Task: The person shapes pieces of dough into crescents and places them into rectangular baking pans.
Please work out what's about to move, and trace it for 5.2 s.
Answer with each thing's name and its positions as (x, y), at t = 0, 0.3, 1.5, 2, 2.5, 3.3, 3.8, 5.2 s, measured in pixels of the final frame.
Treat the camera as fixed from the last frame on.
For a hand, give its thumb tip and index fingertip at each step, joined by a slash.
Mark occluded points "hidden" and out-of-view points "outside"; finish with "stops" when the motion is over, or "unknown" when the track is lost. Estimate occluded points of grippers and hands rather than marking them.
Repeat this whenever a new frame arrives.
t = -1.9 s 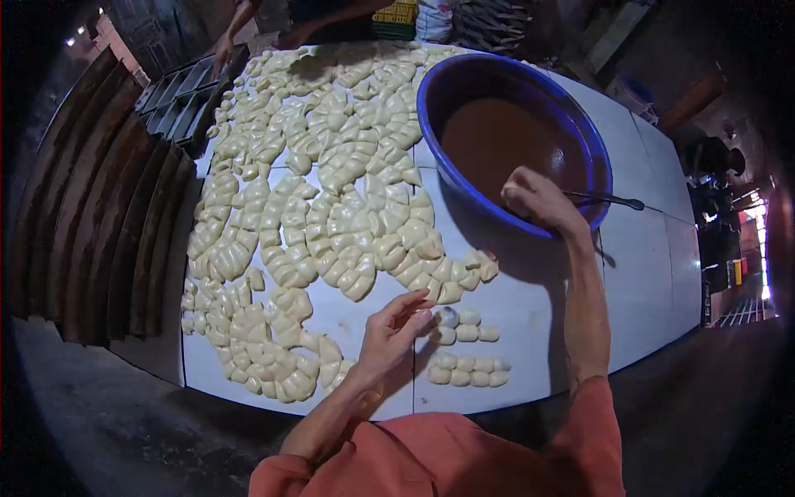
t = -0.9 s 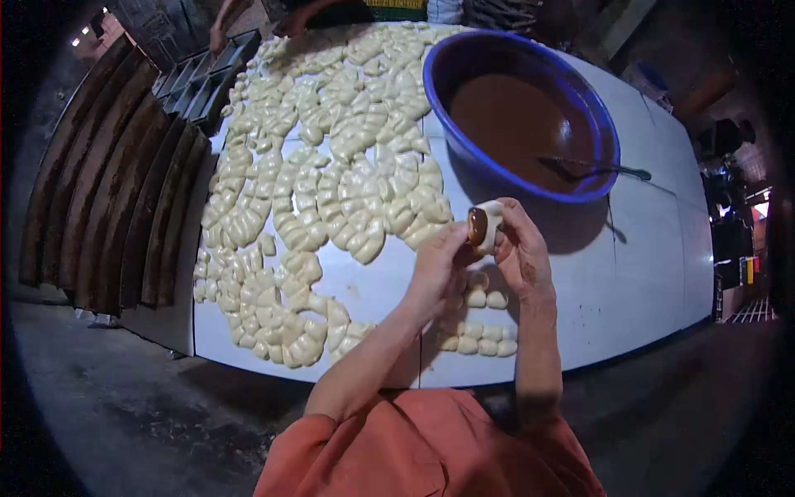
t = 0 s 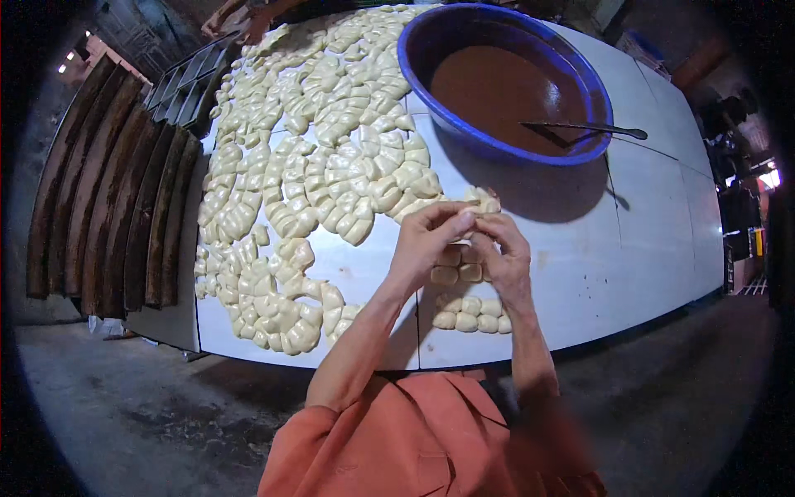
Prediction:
chocolate-filled dough piece: (471, 224) (477, 233) (491, 265) (492, 257) stops
chocolate-filled dough piece: hidden hidden hidden (377, 333) (377, 333) (388, 330) (386, 329) (395, 322)
left hand: (468, 213)/(470, 208) (471, 229)/(480, 223) (472, 273)/(484, 253) (336, 295)/(327, 270) (333, 326)/(323, 306) (370, 335)/(368, 298) (368, 332)/(366, 315) (394, 337)/(389, 315)
right hand: (470, 242)/(470, 222) (483, 224)/(489, 221) (488, 283)/(492, 260) (399, 314)/(401, 291) (381, 324)/(388, 304) (378, 328)/(386, 311) (377, 326)/(386, 322) (388, 322)/(388, 313)

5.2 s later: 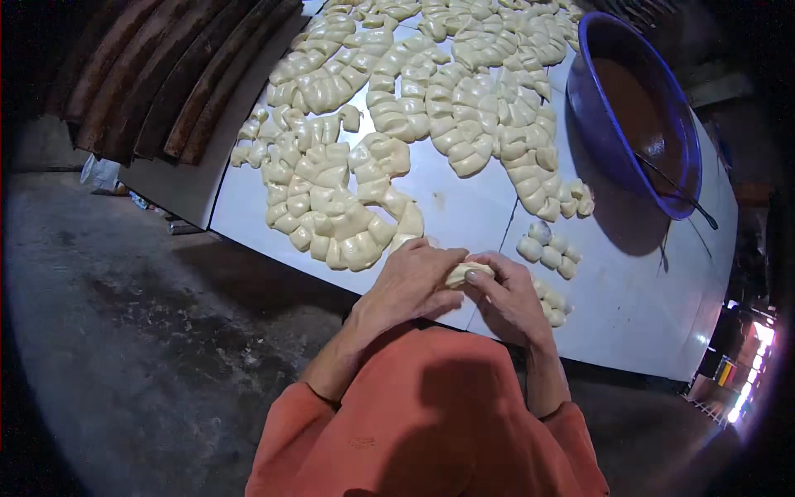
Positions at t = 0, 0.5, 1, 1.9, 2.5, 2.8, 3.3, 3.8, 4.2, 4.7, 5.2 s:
chocolate-filled dough piece: (468, 273) (481, 270) (535, 312) (542, 235) (654, 155) (621, 162) (647, 193) (571, 201) (552, 226) (566, 219) (567, 232)
left hand: (463, 289)/(464, 264) (469, 278)/(472, 247) (463, 284)/(467, 250) (558, 242)/(549, 185) (557, 234)/(550, 194) (550, 229)/(550, 218) (610, 199)/(614, 200) (549, 190)/(553, 193) (558, 195)/(557, 193) (562, 220)/(564, 207) (565, 224)/(565, 219)
right hand: (470, 272)/(463, 262) (474, 274)/(471, 266) (529, 326)/(520, 297) (526, 245)/(535, 220) (661, 147)/(654, 143) (615, 166)/(617, 169) (658, 175)/(650, 171) (559, 222)/(584, 192) (555, 212)/(553, 203) (569, 223)/(575, 207) (575, 219)/(571, 228)

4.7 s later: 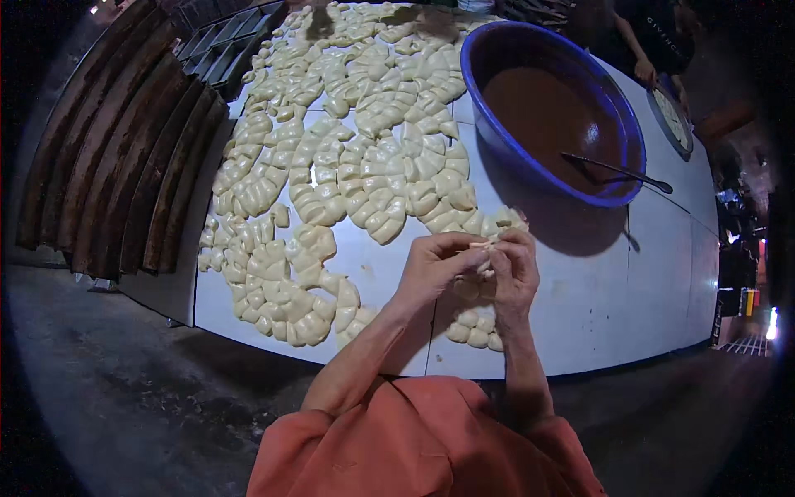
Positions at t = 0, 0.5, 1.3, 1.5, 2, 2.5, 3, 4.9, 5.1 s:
chocolate-filled dough piece: (483, 256) (491, 267) (527, 299) (533, 297) stops
chocolate-filled dough piece: hidden hidden hidden (388, 333) (388, 333) (400, 335) (405, 328) (517, 288) (525, 254)
left hand: (481, 258)/(485, 243) (487, 260)/(492, 252) (417, 276)/(418, 261) (349, 287)/(348, 270) (348, 328)/(346, 319) (367, 346)/(363, 308) (394, 345)/(370, 294) (541, 312)/(533, 245) (560, 285)/(529, 216)
right hand: (493, 256)/(495, 239) (499, 251)/(501, 258) (535, 301)/(534, 296) (547, 294)/(548, 285) (385, 350)/(394, 322) (398, 343)/(402, 324) (399, 340)/(398, 327) (526, 285)/(526, 257) (556, 246)/(551, 230)

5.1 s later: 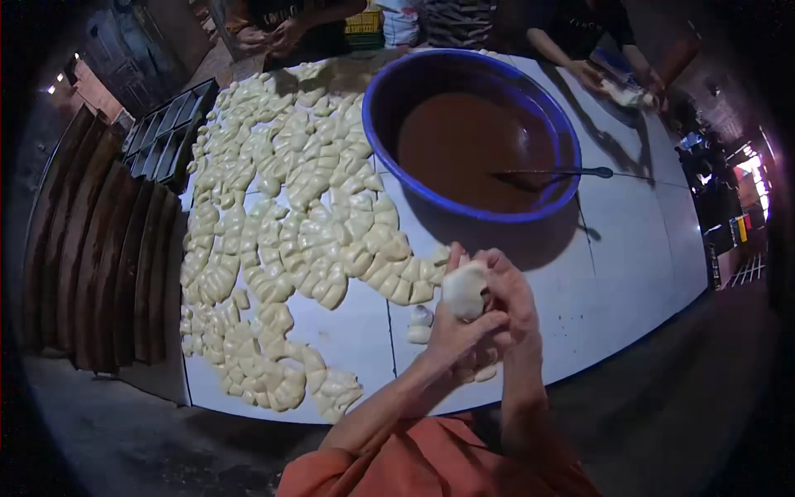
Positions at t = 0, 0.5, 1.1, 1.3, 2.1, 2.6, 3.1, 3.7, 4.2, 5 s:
chocolate-filled dough piece: (465, 290) (478, 205) (494, 229) (481, 255) (458, 277) (472, 297) (502, 300) (488, 311) (488, 311) hidden
cluster of filled dough rolls: (477, 367) (477, 367) (477, 367) (477, 367) (477, 367) (477, 367) (477, 367) (477, 367) (450, 368) (451, 367)
left hand: (502, 313)/(461, 251) (456, 304)/(457, 284) (468, 236)/(485, 230) (455, 254)/(469, 251) (457, 265)/(460, 262) (470, 301)/(478, 291) (487, 325)/(487, 287) (466, 342)/(479, 296) (438, 388)/(445, 346) (434, 385)/(431, 370)
right hand: (486, 278)/(479, 263) (475, 208)/(480, 207) (504, 196)/(497, 198) (503, 232)/(498, 229) (458, 298)/(456, 275) (479, 283)/(486, 285) (512, 303)/(508, 294) (488, 340)/(495, 309) (450, 385)/(455, 346) (450, 380)/(454, 360)

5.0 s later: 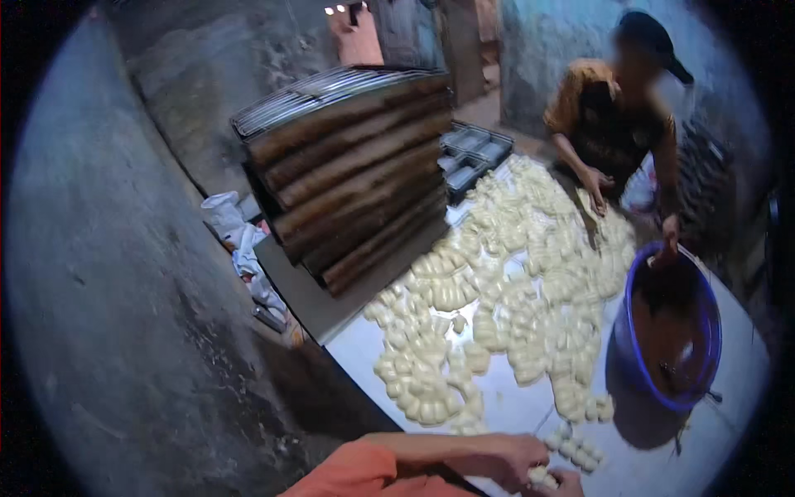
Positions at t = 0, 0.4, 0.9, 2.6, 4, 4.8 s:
cluster of filled dough rolls: (539, 477) (470, 388) (298, 99) hidden hidden (315, 127)
cluster of filled dough rolls: (574, 447) hidden hidden hidden (544, 392) (294, 123)
left hand: (523, 481)/(528, 470) (450, 402)/(451, 379) (287, 114)/(285, 106) (254, 183)/(255, 162) (521, 403)/(521, 379) (286, 134)/(282, 128)
right hand: (534, 485)/(543, 474) (454, 404)/(468, 384) (305, 114)/(313, 96) (434, 181)/(443, 159) (539, 409)/(552, 384) (309, 117)/(306, 122)

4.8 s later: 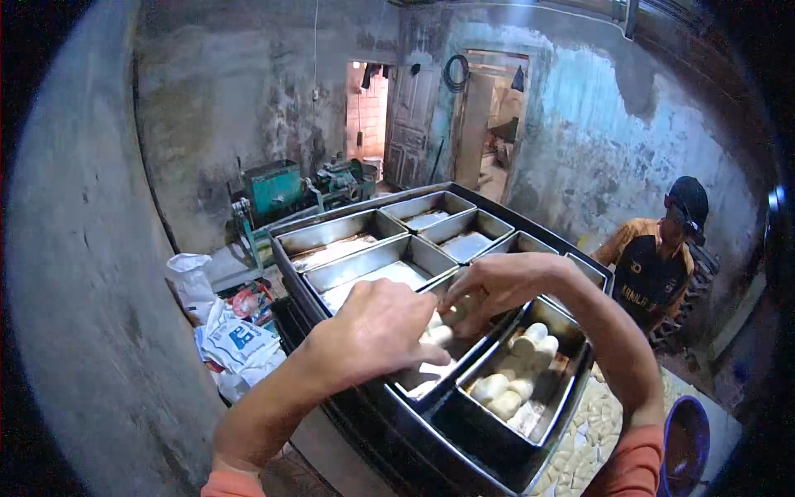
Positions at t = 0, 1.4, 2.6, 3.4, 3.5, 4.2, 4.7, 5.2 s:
right hand: (466, 317)/(445, 312) outside/(628, 493) outside outside outside outside outside outside

